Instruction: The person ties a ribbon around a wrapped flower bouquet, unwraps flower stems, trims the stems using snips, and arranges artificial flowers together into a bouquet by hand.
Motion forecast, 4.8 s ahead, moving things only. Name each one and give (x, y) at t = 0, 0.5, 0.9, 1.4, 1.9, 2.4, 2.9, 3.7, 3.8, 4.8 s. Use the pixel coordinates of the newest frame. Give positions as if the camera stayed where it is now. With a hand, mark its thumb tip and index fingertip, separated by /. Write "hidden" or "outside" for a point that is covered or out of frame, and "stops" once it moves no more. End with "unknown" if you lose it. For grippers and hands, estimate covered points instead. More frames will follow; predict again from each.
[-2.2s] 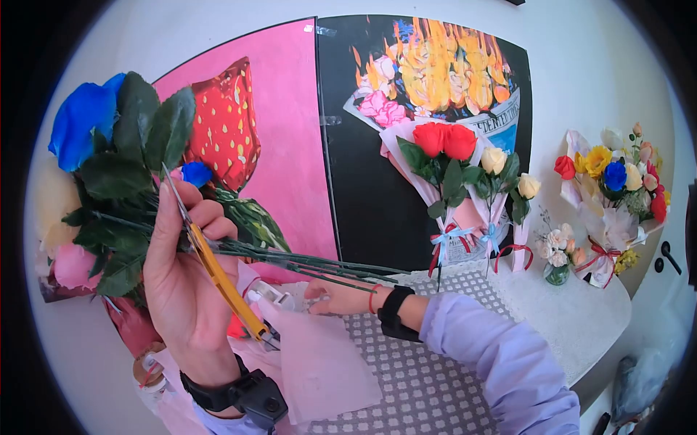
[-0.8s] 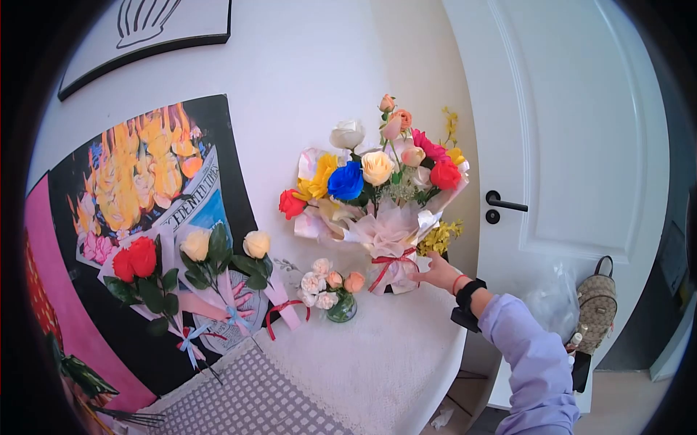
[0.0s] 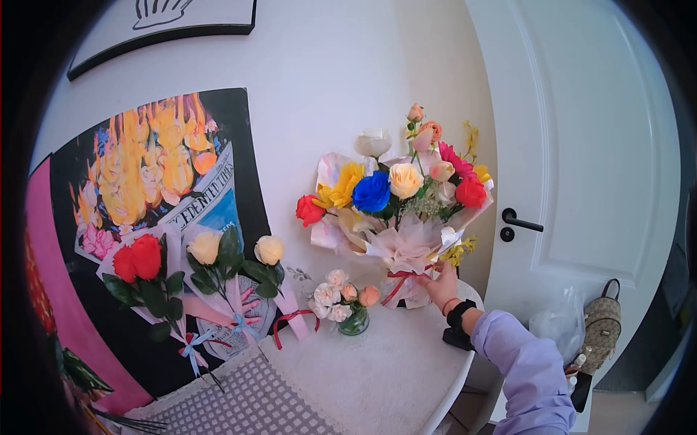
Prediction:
yellow-handled snips: (98, 422) (102, 423) (101, 422) (101, 419) (103, 420) (103, 418) (104, 418) hidden hidden (118, 420)
right hand: (417, 278)/(432, 266) (415, 276)/(419, 275) (415, 274)/(415, 277) (405, 275)/(423, 262) (407, 276)/(418, 262) (408, 277)/(418, 262) (419, 280)/(436, 262) (357, 362)/(373, 363) (334, 381)/(353, 380) (115, 421)/(114, 419)

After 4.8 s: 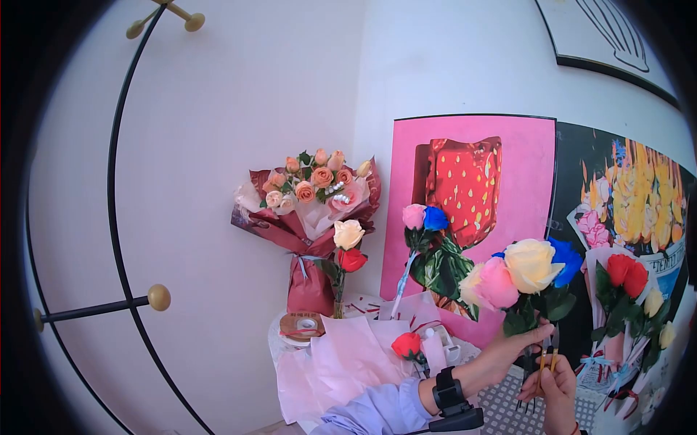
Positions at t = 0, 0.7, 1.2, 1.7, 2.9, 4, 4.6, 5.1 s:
bunch of blue, cream and pink artificial roses: (527, 299) (517, 289) (519, 295) (519, 292) (515, 291) (523, 299) (550, 320) (546, 321)
yellow-handled snips: (547, 368) (567, 363) (564, 373) (567, 368) (565, 368) (571, 375) (572, 368) (569, 366)
left hand: (546, 328)/(541, 321) (541, 317)/(539, 315) (542, 318)/(540, 315) (538, 312)/(540, 319) (540, 317)/(537, 311) (545, 326)/(548, 325) (561, 355)/(566, 340) (559, 349)/(555, 333)
right hand: (547, 367)/(536, 362) (563, 360)/(553, 370) (547, 376)/(549, 382) (557, 368)/(550, 378) (560, 366)/(551, 380) (552, 373)/(556, 380) (567, 363)/(554, 381) (563, 365)/(552, 378)

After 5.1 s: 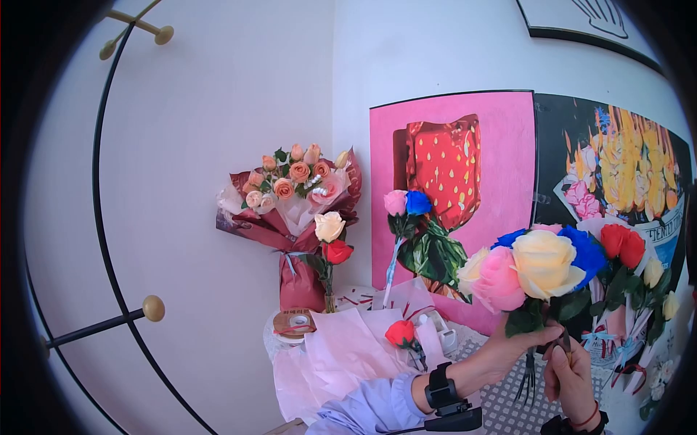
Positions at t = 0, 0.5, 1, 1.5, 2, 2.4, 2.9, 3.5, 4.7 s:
bunch of blue, cream and pink artificial roses: (537, 299) (514, 276) (518, 278) (519, 277) (516, 276) (516, 277) (516, 281) (515, 281) (516, 289)
left hand: (553, 329)/(549, 311) (539, 308)/(541, 301) (534, 299)/(535, 300) (528, 298)/(529, 295) (524, 291)/(527, 290) (533, 303)/(531, 295) (531, 296)/(535, 299) (532, 296)/(538, 302) (536, 303)/(540, 302)
right hand: (558, 345)/(548, 360) (543, 360)/(544, 363) (567, 339)/(544, 361) (551, 349)/(545, 360) (549, 349)/(542, 361) (550, 353)/(532, 369) (541, 353)/(527, 382) stops

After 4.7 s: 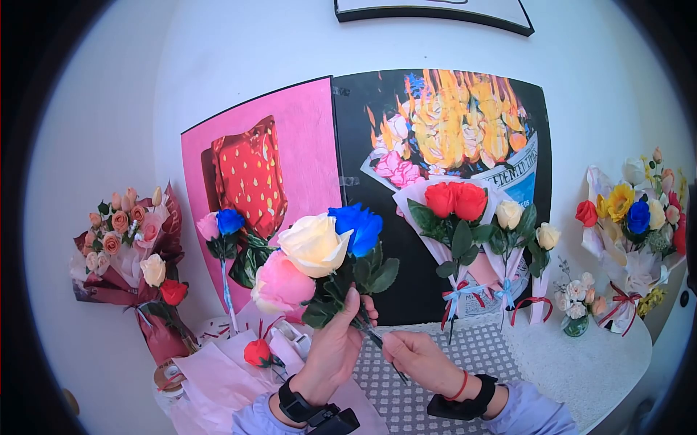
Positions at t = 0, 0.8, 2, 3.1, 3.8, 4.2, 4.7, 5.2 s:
bunch of blue, cream and pink artificial roses: (327, 283) (334, 282) (337, 285) (335, 282) (341, 282) (320, 275) (295, 268) (284, 269)
left hand: (350, 292)/(360, 288) (359, 294)/(367, 287) (363, 297)/(370, 286) (361, 293)/(368, 287) (357, 294)/(374, 296) (332, 284)/(356, 285) (317, 276)/(333, 277) (310, 274)/(325, 277)
right hand: (386, 336)/(389, 362) (389, 332)/(391, 360) (389, 330)/(390, 358) (393, 327)/(392, 354) (393, 330)/(389, 328) (394, 333)/(392, 333) (408, 338)/(415, 331) (389, 346)/(403, 350)

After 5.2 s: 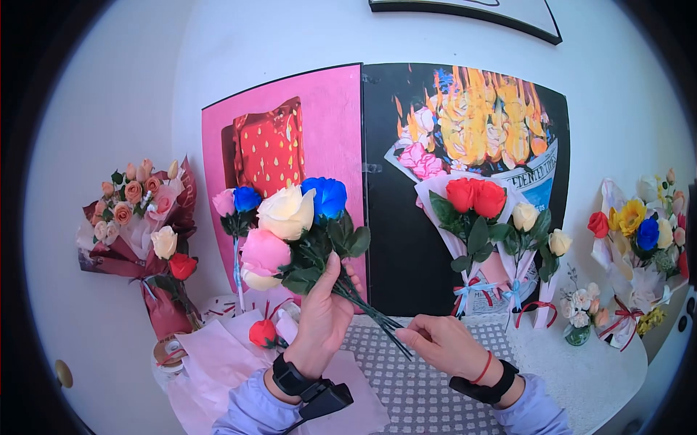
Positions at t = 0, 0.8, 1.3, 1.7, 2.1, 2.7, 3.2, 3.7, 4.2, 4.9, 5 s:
bunch of blue, cream and pink artificial roses: (303, 248) (308, 250) (308, 249) (312, 250) (320, 251) (312, 247) (316, 246) (319, 251) (349, 268) (336, 257) (340, 258)
left hand: (329, 255)/(343, 260) (334, 258)/(348, 257) (333, 257)/(345, 257) (344, 263)/(348, 257) (356, 272)/(362, 271) (338, 258)/(353, 262) (340, 259)/(352, 262) (355, 268)/(359, 258) (377, 294)/(376, 288) (375, 281)/(373, 270) (382, 286)/(378, 274)
right hand: (401, 334)/(413, 339) (399, 328)/(410, 341) (401, 328)/(408, 341) (401, 328)/(407, 340) (399, 328)/(407, 340) (397, 331)/(407, 341) (396, 331)/(402, 343) stops

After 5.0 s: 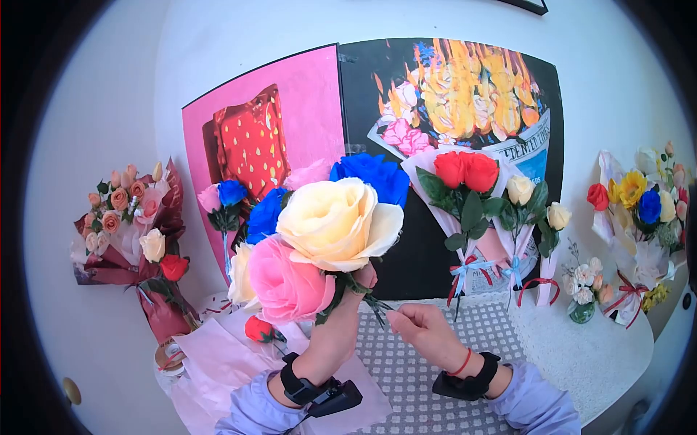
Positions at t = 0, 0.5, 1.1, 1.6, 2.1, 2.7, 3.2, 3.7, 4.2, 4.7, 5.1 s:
bunch of blue, cream and pink artificial roses: (323, 245) (298, 235) (299, 235) (298, 236) (299, 240) (286, 236) (302, 239) (317, 241) (304, 241) (284, 256) (285, 254)
yellow-handled snips: hidden hidden hidden hidden hidden (421, 300) (436, 379) stops
left hand: (367, 272)/(363, 259) (327, 247)/(337, 247) (332, 249)/(335, 243) (329, 248)/(335, 245) (333, 252)/(337, 247) (314, 244)/(325, 242) (332, 248)/(342, 248) (348, 256)/(353, 251) (337, 254)/(341, 248) (312, 256)/(329, 258) (308, 253)/(327, 255)
right hand: (391, 315)/(397, 332) (390, 317)/(392, 331) (389, 317)/(392, 337) (387, 320)/(395, 335) (391, 313)/(393, 334) (409, 305)/(422, 306) (398, 319)/(401, 313) (399, 326)/(403, 325) (394, 328)/(397, 321) (402, 333)/(397, 327) (398, 332)/(397, 327)

